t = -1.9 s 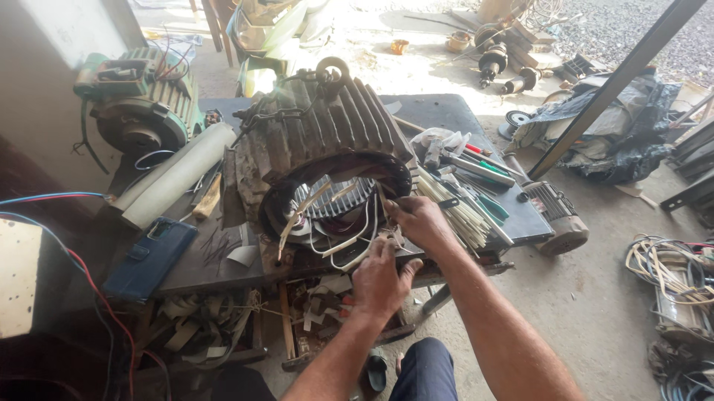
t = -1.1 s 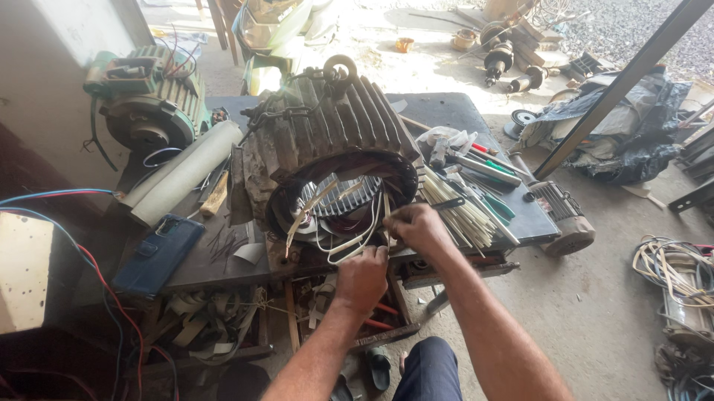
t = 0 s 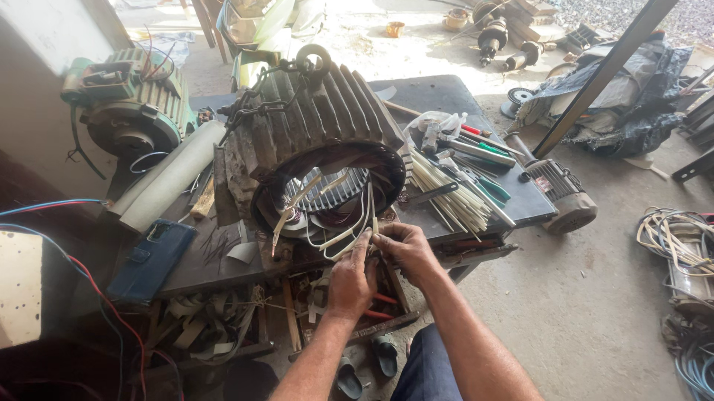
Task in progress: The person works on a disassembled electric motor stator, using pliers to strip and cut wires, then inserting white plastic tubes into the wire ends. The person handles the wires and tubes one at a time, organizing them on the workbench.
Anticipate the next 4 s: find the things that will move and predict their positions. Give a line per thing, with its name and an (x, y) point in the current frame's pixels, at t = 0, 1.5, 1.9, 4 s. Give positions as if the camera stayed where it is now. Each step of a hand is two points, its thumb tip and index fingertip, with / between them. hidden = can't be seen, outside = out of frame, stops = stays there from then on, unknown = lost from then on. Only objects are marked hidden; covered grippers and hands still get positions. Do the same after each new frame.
sleeved stator lead wires: (358, 231) (366, 227) (368, 216) (364, 228)
left hand: (370, 258)/(365, 230) (350, 242)/(342, 239) (360, 227)/(351, 231) (387, 383)/(382, 369)
right hand: (373, 237)/(373, 235) (354, 252)/(345, 259) (368, 226)/(359, 230) (455, 231)/(453, 228)

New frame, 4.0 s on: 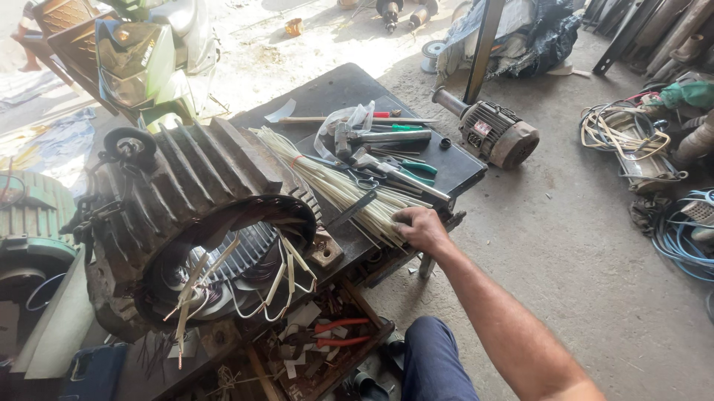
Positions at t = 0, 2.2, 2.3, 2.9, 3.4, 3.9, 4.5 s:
thin white insulating tube: hidden (395, 203) (392, 206) (363, 214) (319, 288) (304, 286) (310, 275)
right hand: (393, 226)/(392, 221) (415, 200)/(411, 205) (411, 205)/(406, 212) (374, 223)/(382, 222) (330, 348)/(335, 345) (318, 289)/(313, 279) (308, 275)/(308, 271)

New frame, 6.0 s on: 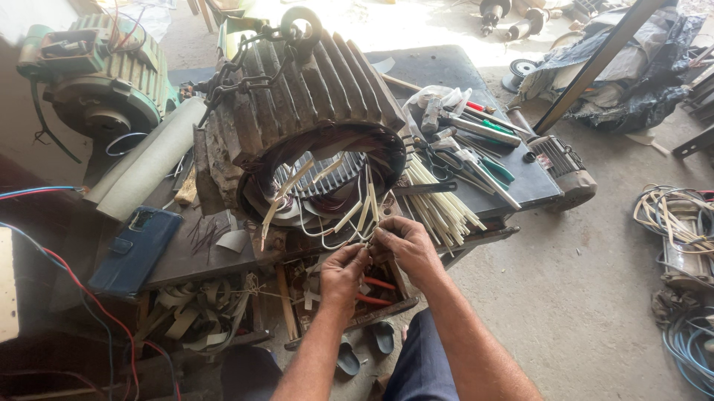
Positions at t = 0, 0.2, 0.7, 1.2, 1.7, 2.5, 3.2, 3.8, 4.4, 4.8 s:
large black scissors: hidden hidden hidden (436, 159) (436, 159) (436, 159) (436, 159) (435, 148) (440, 138) (498, 234)
right hand: (378, 229)/(374, 232) (377, 229)/(372, 231) (375, 230)/(371, 233) (373, 231)/(369, 233) (372, 232)/(369, 232) (374, 235)/(371, 235) (433, 210)/(428, 201) (441, 164)/(436, 161) (457, 148)/(457, 148) (486, 255)/(492, 230)

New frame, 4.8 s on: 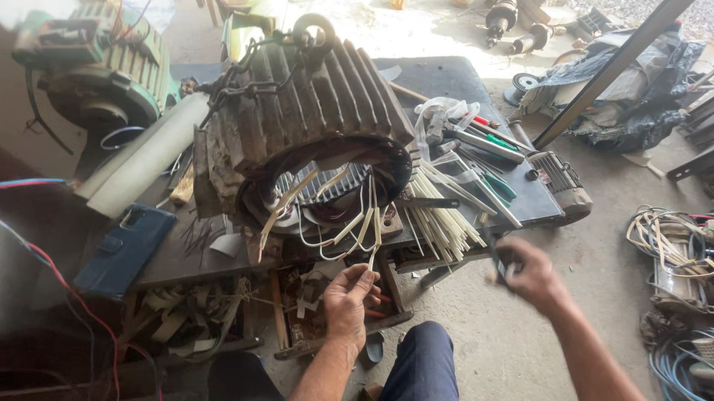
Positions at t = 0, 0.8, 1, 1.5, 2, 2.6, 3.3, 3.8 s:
large black scissors: (498, 258) (434, 307) (434, 311) (430, 326) (450, 254) (406, 245) (389, 240) (387, 240)
thin white insulating tube: (376, 243) (380, 241) (380, 245) (345, 261) (344, 263) (344, 262) (338, 266) (338, 266)
left hand: (371, 273)/(369, 268) (372, 272)/(373, 266) (368, 272)/(368, 268) (333, 277)/(333, 271) stops
right hand: (484, 277)/(491, 251) (459, 355)/(463, 325) (463, 359)/(469, 333) (448, 373)/(450, 342) (438, 282)/(449, 273) (376, 286)/(383, 268) (357, 281)/(367, 255) (356, 283)/(366, 256)

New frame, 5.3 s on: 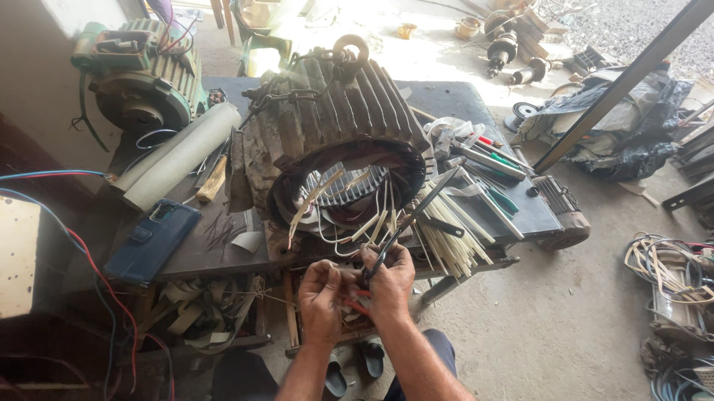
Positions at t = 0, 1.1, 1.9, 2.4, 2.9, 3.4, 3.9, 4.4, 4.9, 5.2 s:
large black scissors: (406, 226) (410, 223) (411, 223) (410, 222) (406, 218) (405, 218) (405, 217) (406, 216) (427, 235) (431, 234)
thin white insulating tube: (349, 262) (354, 259) (355, 258) (356, 258) (359, 258) (360, 259) (362, 267) (362, 267) (370, 261) (367, 270)
left hand: (335, 269)/(338, 266) (349, 265)/(347, 261) (349, 266)/(348, 261) (350, 265)/(349, 260) (352, 263)/(352, 259) (352, 256)/(358, 257) (353, 259)/(358, 264) (359, 256)/(362, 261) stops
right hand: (366, 248)/(380, 245) (366, 248)/(382, 243) (367, 250)/(383, 243) (369, 250)/(384, 243) (369, 250)/(383, 242) (372, 250)/(384, 243) (374, 249)/(387, 242) (373, 250)/(385, 244) (388, 271)/(402, 267) (390, 259)/(403, 256)

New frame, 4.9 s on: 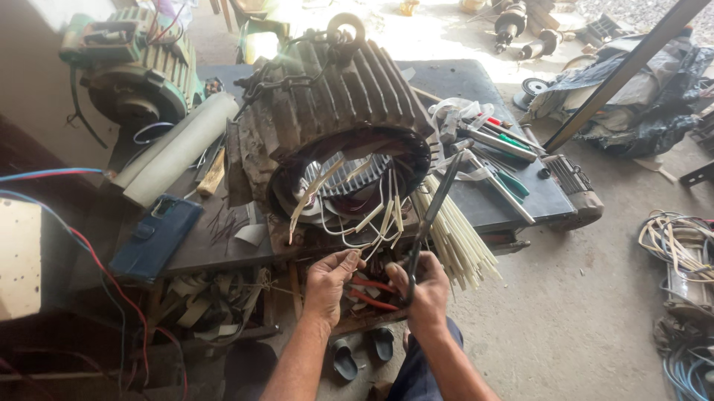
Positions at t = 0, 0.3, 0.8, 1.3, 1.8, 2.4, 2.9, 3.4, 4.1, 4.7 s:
large black scissors: (425, 226) (429, 225) (415, 221) (414, 217) (409, 217) (408, 295) (420, 314) (423, 306) (445, 274) (458, 300)
thin white insulating tube: (368, 255) (365, 264) (363, 264) (362, 261) (364, 262) (363, 263) (368, 266) (364, 263) (358, 268) (365, 245)
left hand: (354, 254)/(361, 255) (354, 253)/(361, 256) (351, 255)/(359, 257) (353, 255)/(361, 256) (360, 255)/(364, 260) (352, 269)/(355, 265) (357, 271)/(359, 268) (354, 269)/(358, 264) (338, 271)/(341, 268) (388, 291)/(372, 281)
right hand: (387, 265)/(402, 260) (388, 252)/(402, 249) (376, 246)/(392, 245) (376, 242)/(391, 241) (375, 246)/(388, 245) (402, 337)/(408, 317) (439, 366)/(445, 344) (439, 355)/(446, 328) (423, 317)/(426, 305) (424, 340)/(434, 328)

